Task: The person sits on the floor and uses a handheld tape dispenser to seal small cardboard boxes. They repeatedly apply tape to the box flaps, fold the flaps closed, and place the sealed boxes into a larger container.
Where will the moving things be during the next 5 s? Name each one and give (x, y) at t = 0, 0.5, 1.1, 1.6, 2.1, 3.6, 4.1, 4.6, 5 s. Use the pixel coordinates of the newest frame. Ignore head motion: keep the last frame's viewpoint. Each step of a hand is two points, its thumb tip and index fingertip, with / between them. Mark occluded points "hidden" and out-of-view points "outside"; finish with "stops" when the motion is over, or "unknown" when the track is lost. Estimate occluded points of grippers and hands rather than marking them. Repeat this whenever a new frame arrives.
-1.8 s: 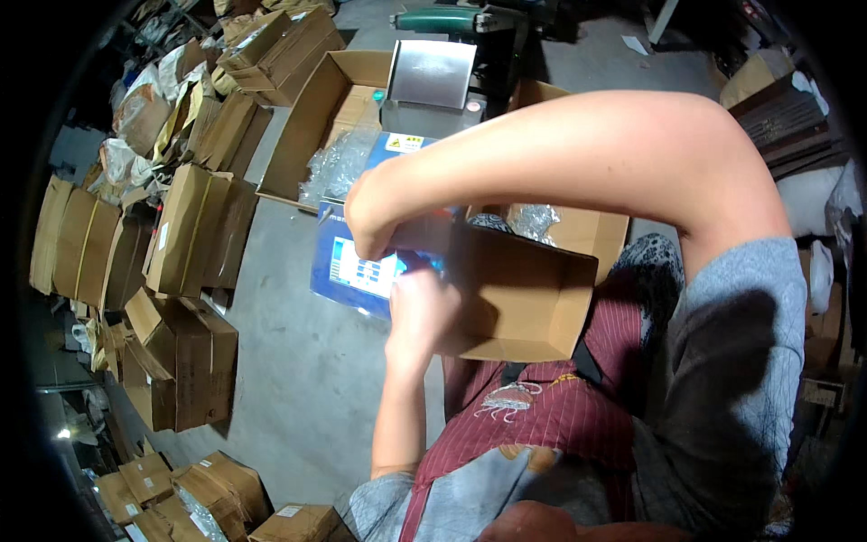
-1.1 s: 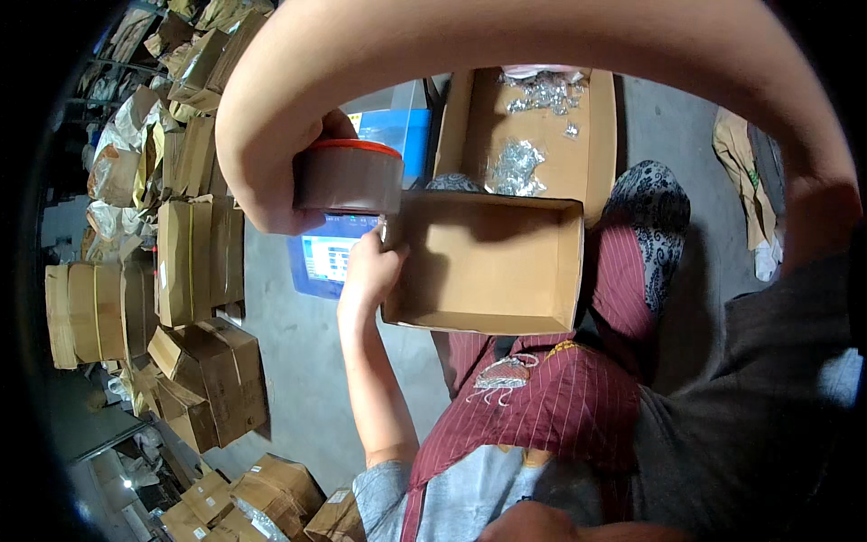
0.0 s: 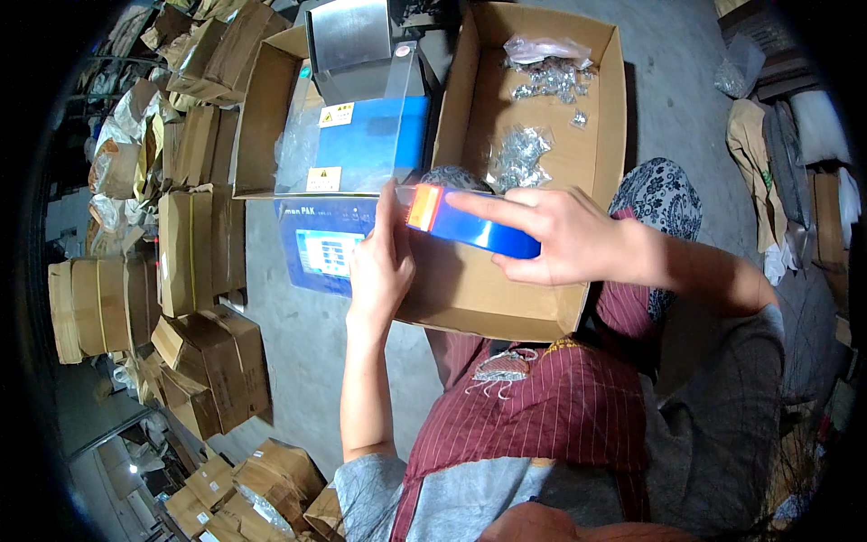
small cardboard box with yellow and black exterior: (493, 271) (498, 272) (499, 274) (492, 283) (519, 279) (522, 270) (525, 251) (530, 243) (533, 238)
blue and orange tape dispenser: (471, 225) (485, 210) (477, 217) (468, 205) (480, 245) (448, 244) (449, 237) (450, 229) (449, 219)
left hand: (402, 229)/(388, 183) (412, 227)/(398, 186) (411, 232)/(397, 199) (401, 247)/(397, 210) (425, 244)/(422, 224) (428, 232)/(416, 224) (421, 223)/(413, 212) (428, 226)/(419, 213) (435, 227)/(418, 215)
right hand: (510, 257)/(458, 195) (518, 239)/(468, 187) (519, 240)/(462, 198) (489, 229)/(446, 181) (517, 263)/(461, 225) (461, 268)/(436, 247) (426, 251)/(422, 234) (421, 238)/(423, 228) (420, 232)/(429, 218)

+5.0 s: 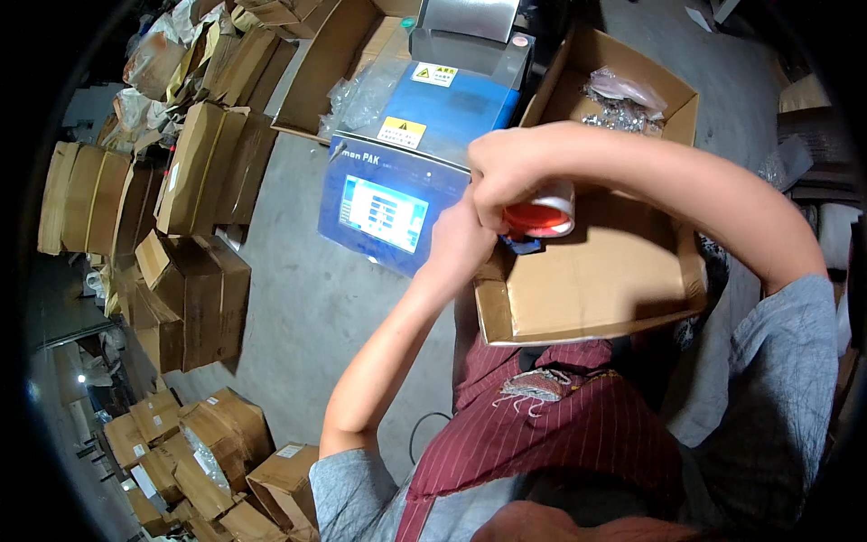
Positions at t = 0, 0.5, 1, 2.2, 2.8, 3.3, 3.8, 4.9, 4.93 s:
small cardboard box with yellow and black exterior: (588, 260) (572, 293) (552, 285) (493, 261) (467, 147) (440, 123) (435, 124) (484, 158) (481, 157)
blue and orange tape dispenser: (535, 217) (663, 167) (709, 216) (726, 231) (638, 217) (638, 199) (579, 217) (625, 218) (623, 218)
left hand: (498, 220)/(481, 203) (495, 239)/(480, 207) (462, 226)/(451, 225) (410, 154)/(416, 139) (430, 81)/(441, 42) (534, 130)/(550, 200) (514, 176)/(497, 187) (547, 203)/(539, 208) (546, 205)/(538, 208)
right hand: (505, 220)/(511, 209) (710, 164)/(684, 160) (728, 222)/(714, 224) (752, 240)/(732, 219) (682, 229)/(651, 182) (713, 232)/(657, 189) (585, 269)/(614, 209) (628, 255)/(659, 186) (628, 256)/(660, 186)

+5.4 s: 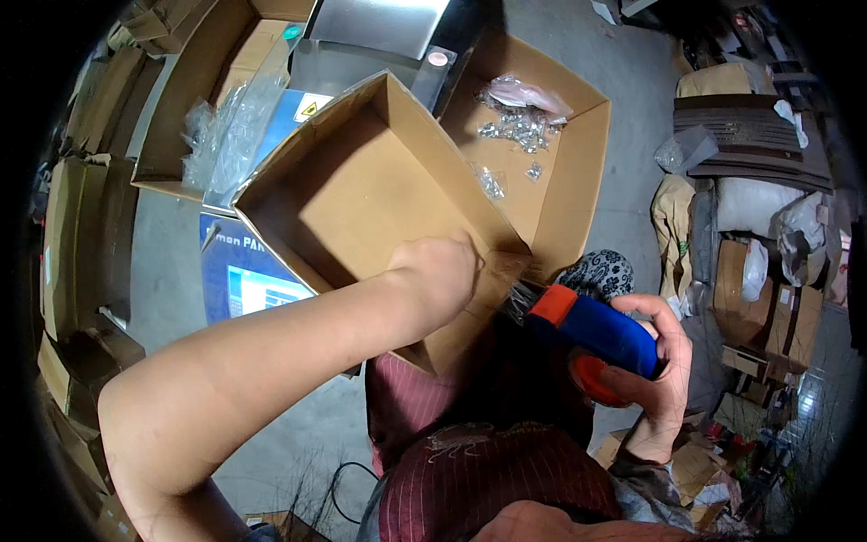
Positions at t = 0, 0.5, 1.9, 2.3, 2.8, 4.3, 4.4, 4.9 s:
small cardboard box with yellow and black exterior: (382, 217) (389, 221) (433, 254) (459, 248) (630, 278) (637, 314) (645, 330) (685, 341)
blue and orange tape dispenser: (589, 336) (599, 335) (584, 352) (591, 352) (706, 351) (711, 381) (715, 378) (728, 376)
left hand: (466, 272)/(450, 262) (472, 290)/(448, 276) (484, 334)/(509, 284) (499, 350)/(514, 305) (642, 344)/(641, 292) (641, 364)/(638, 329) (649, 362)/(648, 328) (679, 363)/(681, 338)
right hand: (594, 374)/(622, 306) (606, 366)/(631, 294) (590, 383)/(600, 321) (596, 376)/(604, 322) (688, 388)/(720, 357) (701, 417)/(724, 376) (705, 415)/(730, 373) (719, 410)/(743, 377)

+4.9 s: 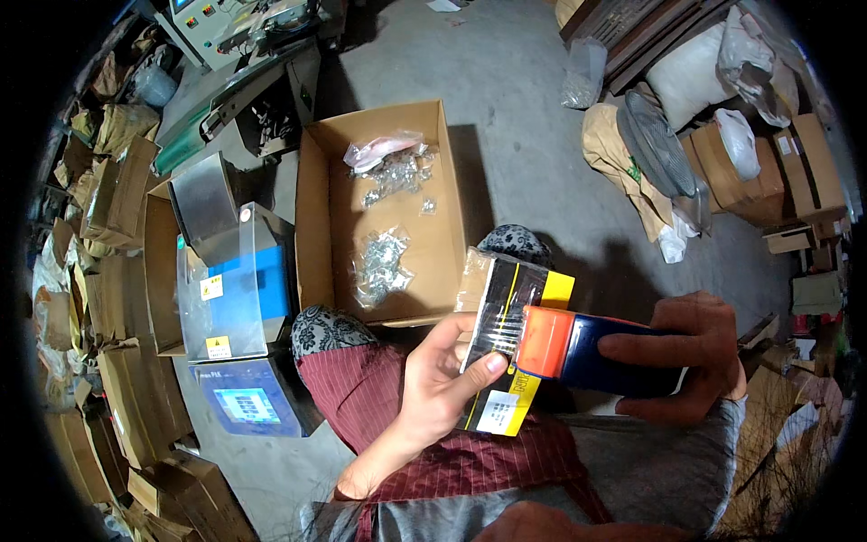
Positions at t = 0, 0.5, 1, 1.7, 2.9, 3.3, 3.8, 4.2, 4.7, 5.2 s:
small cardboard box with yellow and black exterior: (507, 332) (553, 291) (563, 282) (550, 266) (487, 228) (491, 231) (532, 214) (511, 228) (540, 238) (517, 245)
blue and orange tape dispenser: (599, 352) (661, 309) (673, 284) (660, 205) (664, 234) (627, 226) (587, 232) (563, 235) (598, 256) (585, 273)
left hand: (501, 363)/(501, 330) (562, 326)/(549, 305) (576, 306)/(554, 277) (584, 238)/(565, 241) (497, 223)/(486, 206) (500, 231)/(492, 200) (492, 215)/(482, 184) (507, 219)/(494, 198) (537, 223)/(525, 202) (499, 247)/(485, 215)
right hand: (625, 400)/(612, 352) (681, 350)/(674, 304) (696, 327)/(675, 261) (686, 205)/(640, 171) (689, 286)/(670, 228) (642, 259)/(630, 215) (585, 230)/(576, 212) (543, 275)/(538, 240) (574, 292)/(580, 211) (587, 280)/(592, 220)

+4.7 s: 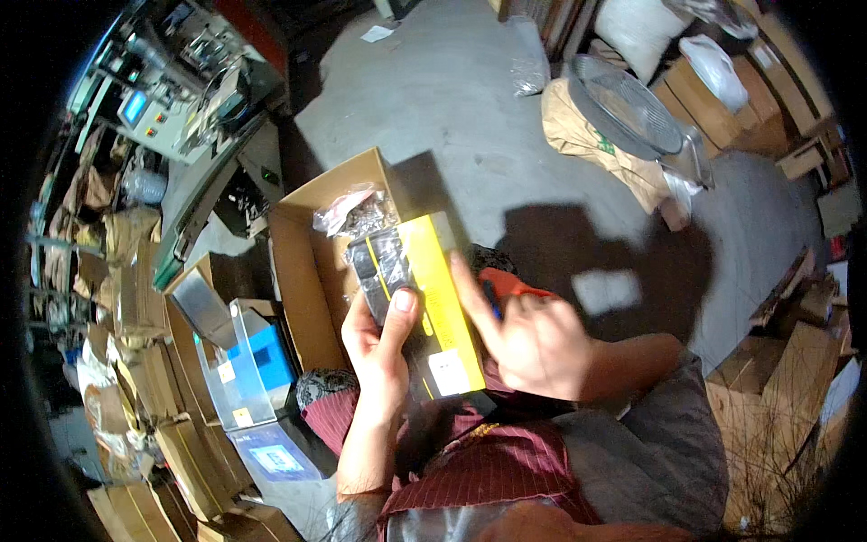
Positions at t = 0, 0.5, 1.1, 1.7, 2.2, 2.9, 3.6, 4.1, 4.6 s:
small cardboard box with yellow and black exterior: (417, 306) (397, 319) (476, 359) (487, 350) (492, 353) (492, 355) (510, 338) stops
blue and orange tape dispenser: (509, 295) (517, 307) (604, 339) (592, 334) (607, 342) (556, 362) (493, 376) (513, 380) (537, 374)
left hand: (402, 297)/(399, 271) (364, 334)/(357, 302) (530, 338)/(548, 342) (543, 333)/(550, 332) (539, 327)/(536, 324) (528, 331)/(538, 334) (554, 327)/(552, 333) (549, 322)/(552, 328) (557, 324)/(550, 323)
right hand: (498, 336)/(463, 259) (523, 313)/(513, 245) (630, 372)/(622, 305) (611, 364)/(599, 304) (633, 385)/(607, 305) (569, 428)/(575, 320) (507, 418)/(486, 344) (527, 421)/(508, 342) (546, 424)/(545, 322)

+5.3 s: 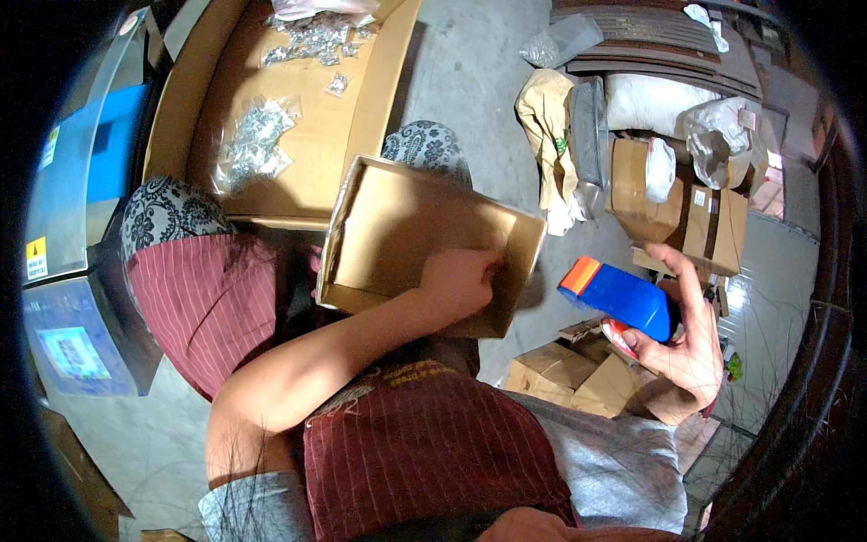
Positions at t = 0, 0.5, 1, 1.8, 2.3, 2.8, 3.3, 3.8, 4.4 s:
small cardboard box with yellow and black exterior: (431, 248) (434, 261) (432, 252) (419, 236) (457, 244) (398, 322) (475, 194) (481, 201) (381, 206)
blue and orange tape dispenser: (619, 301) (598, 344) (554, 336) (589, 329) (584, 293) (623, 339) (600, 250) (563, 257) (533, 263)
left hand: (489, 278)/(492, 270) (510, 336)/(496, 288) (509, 337)/(510, 285) (494, 317)/(480, 278) (504, 219)/(502, 250) (391, 344)/(391, 288) (489, 255)/(452, 158) (508, 287)/(491, 251) (446, 296)/(451, 260)
right hand: (628, 341)/(652, 251) (607, 402)/(614, 309) (563, 385)/(553, 317) (606, 380)/(602, 328) (601, 347)/(600, 286) (632, 379)/(647, 349) (576, 276)/(607, 193) (524, 221)/(542, 182) (555, 302)/(551, 237)

